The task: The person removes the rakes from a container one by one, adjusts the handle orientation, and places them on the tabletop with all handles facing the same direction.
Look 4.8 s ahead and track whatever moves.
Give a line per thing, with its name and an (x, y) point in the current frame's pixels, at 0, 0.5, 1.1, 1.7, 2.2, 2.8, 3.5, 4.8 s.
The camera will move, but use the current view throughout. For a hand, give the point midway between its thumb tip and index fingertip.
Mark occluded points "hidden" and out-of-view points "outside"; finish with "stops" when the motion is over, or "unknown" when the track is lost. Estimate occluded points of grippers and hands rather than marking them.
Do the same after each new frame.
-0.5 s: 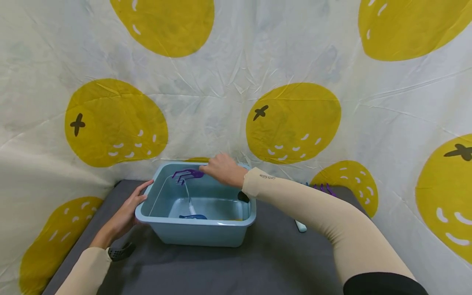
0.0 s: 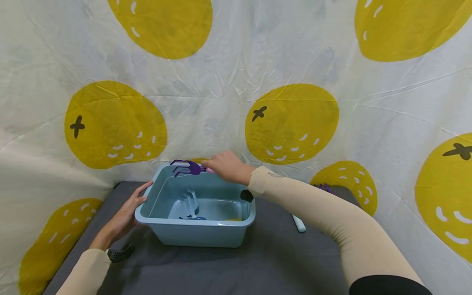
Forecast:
purple rake with pink handle: (205, 170) (212, 170) (235, 164) (283, 174) (329, 211) (363, 259) (364, 266) (363, 269)
right hand: (210, 170) (220, 175) (245, 173) (291, 184) (338, 220) (373, 271) (376, 279) (359, 219)

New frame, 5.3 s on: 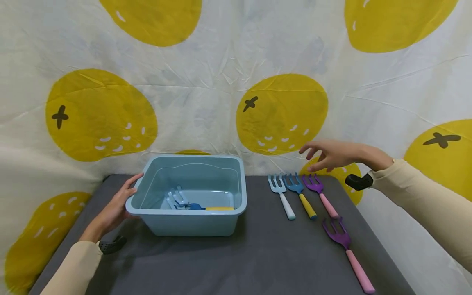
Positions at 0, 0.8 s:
right hand: (308, 163) (242, 147)

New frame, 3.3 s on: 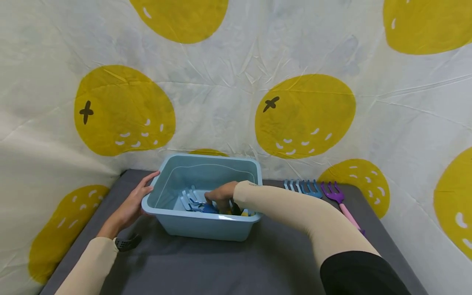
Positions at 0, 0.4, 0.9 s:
blue rake with yellow handle: (218, 212) (218, 212) (212, 203)
right hand: (218, 209) (227, 214) (220, 204)

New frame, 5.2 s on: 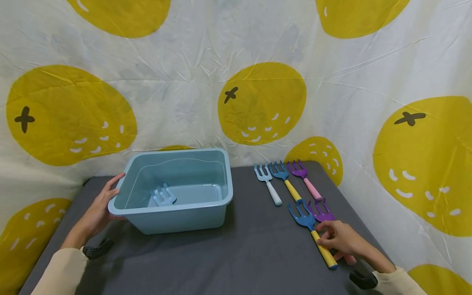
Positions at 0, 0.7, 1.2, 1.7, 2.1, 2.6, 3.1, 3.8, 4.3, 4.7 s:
right hand: (322, 240) (323, 237) (312, 211) (287, 175) (266, 155) (241, 144) (207, 148) (178, 173) (177, 195) (183, 206)

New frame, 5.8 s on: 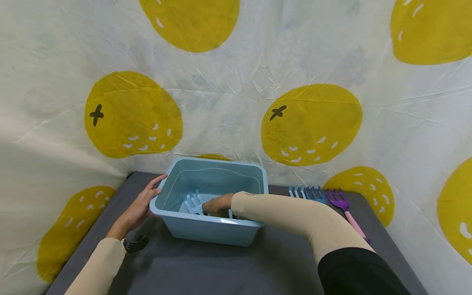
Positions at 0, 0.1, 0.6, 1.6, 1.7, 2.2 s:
light blue rake with white handle: (201, 213) (201, 213) (204, 211) (213, 192) (216, 189) (228, 175)
right hand: (214, 222) (213, 220) (213, 216) (223, 196) (226, 193) (239, 182)

